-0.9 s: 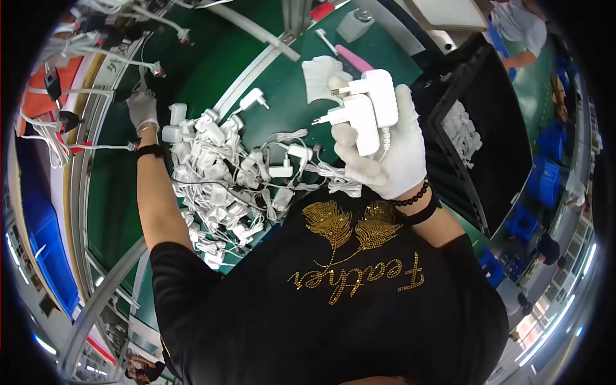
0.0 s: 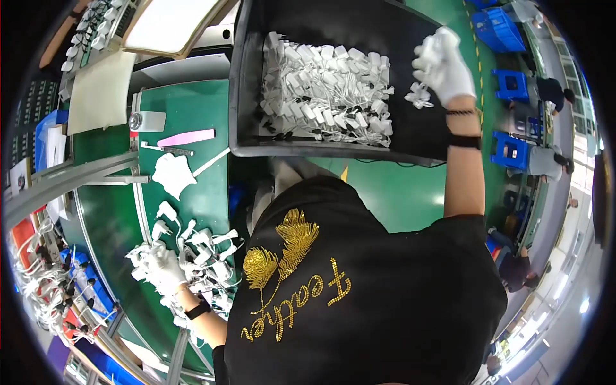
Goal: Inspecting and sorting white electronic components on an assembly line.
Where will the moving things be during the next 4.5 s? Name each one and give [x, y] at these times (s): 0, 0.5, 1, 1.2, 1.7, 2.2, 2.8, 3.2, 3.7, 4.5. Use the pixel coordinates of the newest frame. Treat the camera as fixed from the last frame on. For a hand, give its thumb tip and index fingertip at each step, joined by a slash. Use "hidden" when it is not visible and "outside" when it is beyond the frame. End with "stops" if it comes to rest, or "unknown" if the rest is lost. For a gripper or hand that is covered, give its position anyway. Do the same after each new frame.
white power adapter with cable: [150, 256] [141, 322] [169, 359] [201, 328] [239, 340] [293, 331] [338, 336] [334, 327] [335, 326] [323, 326]
left hand: [155, 251]/[148, 247] [141, 307]/[128, 312] [169, 378]/[154, 354] [194, 335]/[189, 318] [237, 336]/[232, 343] [287, 331]/[288, 336] [335, 336]/[335, 340] [333, 326]/[331, 329] [333, 325]/[333, 330] [320, 322]/[321, 331]
right hand: [442, 39]/[426, 41] [356, 58]/[359, 53] [176, 90]/[165, 77] [160, 231]/[141, 229] [126, 220]/[121, 219] [128, 257]/[124, 255] [137, 269]/[131, 269] [129, 254]/[126, 261] [124, 260]/[132, 262] [111, 344]/[96, 336]

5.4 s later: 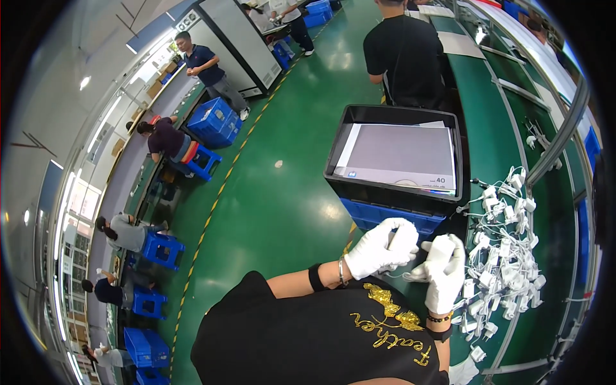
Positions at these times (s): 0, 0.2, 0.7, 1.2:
white power adapter with cable: [404, 240] [428, 226] [453, 212] [471, 266]
white power adapter with cable: [441, 252] [468, 252] [472, 237] [471, 292]
left hand: [406, 253]/[408, 224] [429, 242]/[435, 214] [451, 228]/[462, 210] [456, 281]/[487, 263]
right hand: [427, 262]/[446, 235] [455, 255]/[478, 235] [455, 238]/[479, 232] [454, 285]/[488, 294]

